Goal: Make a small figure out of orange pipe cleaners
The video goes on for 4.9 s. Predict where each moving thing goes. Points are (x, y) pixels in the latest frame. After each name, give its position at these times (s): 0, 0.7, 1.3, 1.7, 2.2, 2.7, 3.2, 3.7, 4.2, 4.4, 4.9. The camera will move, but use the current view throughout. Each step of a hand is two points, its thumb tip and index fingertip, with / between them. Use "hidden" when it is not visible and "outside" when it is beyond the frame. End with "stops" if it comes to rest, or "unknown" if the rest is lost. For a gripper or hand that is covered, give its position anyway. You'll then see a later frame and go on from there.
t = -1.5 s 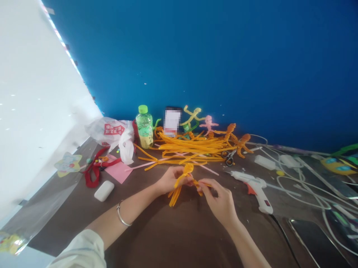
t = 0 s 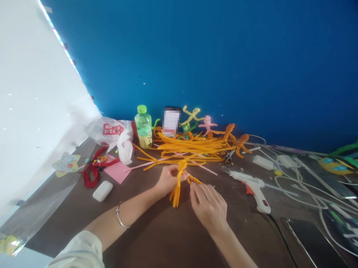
orange pipe cleaner figure: (181, 176) (186, 180) (185, 179) (183, 176) (185, 176) (186, 181) (185, 179) (186, 181) (191, 184) stops
left hand: (191, 177)/(188, 175) (193, 181)/(192, 179) (191, 182)/(190, 180) (190, 176)/(189, 175) (188, 174)/(189, 171) (192, 182)/(192, 178) (193, 181)/(188, 176) (194, 182)/(190, 178) (195, 188)/(196, 184) (193, 187)/(194, 181) (191, 178)/(193, 182)
right hand: (193, 188)/(190, 185) (199, 182)/(197, 182) (193, 183)/(191, 187) (190, 183)/(189, 188) (193, 181)/(191, 185) (199, 181)/(198, 182) (190, 184)/(189, 191) (194, 186)/(190, 183) (199, 183)/(195, 186) (196, 182)/(195, 185) (200, 181)/(196, 182)

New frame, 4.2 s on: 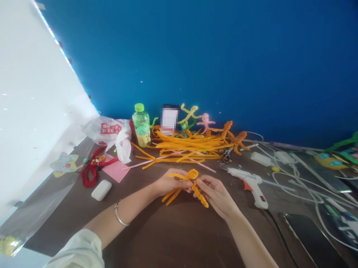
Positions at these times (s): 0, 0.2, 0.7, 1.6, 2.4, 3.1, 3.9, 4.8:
left hand: (193, 185)/(194, 181) (191, 184)/(192, 178) (189, 175)/(191, 179) (190, 175)/(193, 178) (191, 174)/(190, 179) (191, 177)/(189, 173) (190, 172)/(189, 173) (192, 177)/(190, 177)
right hand: (196, 179)/(193, 183) (194, 179)/(193, 182) (198, 178)/(194, 179) (196, 177)/(194, 178) (194, 181)/(190, 187) (194, 178)/(191, 187) (198, 185)/(189, 176) (194, 183)/(192, 182)

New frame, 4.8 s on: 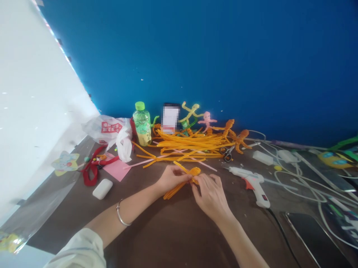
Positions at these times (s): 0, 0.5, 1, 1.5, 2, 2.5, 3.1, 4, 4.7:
right hand: (196, 182)/(193, 181) (195, 185)/(195, 182) (195, 186)/(197, 186) (195, 186)/(197, 188) (197, 178)/(195, 184) (195, 177)/(191, 182) (196, 176)/(196, 177) (195, 183)/(190, 175) (195, 182)/(195, 187)

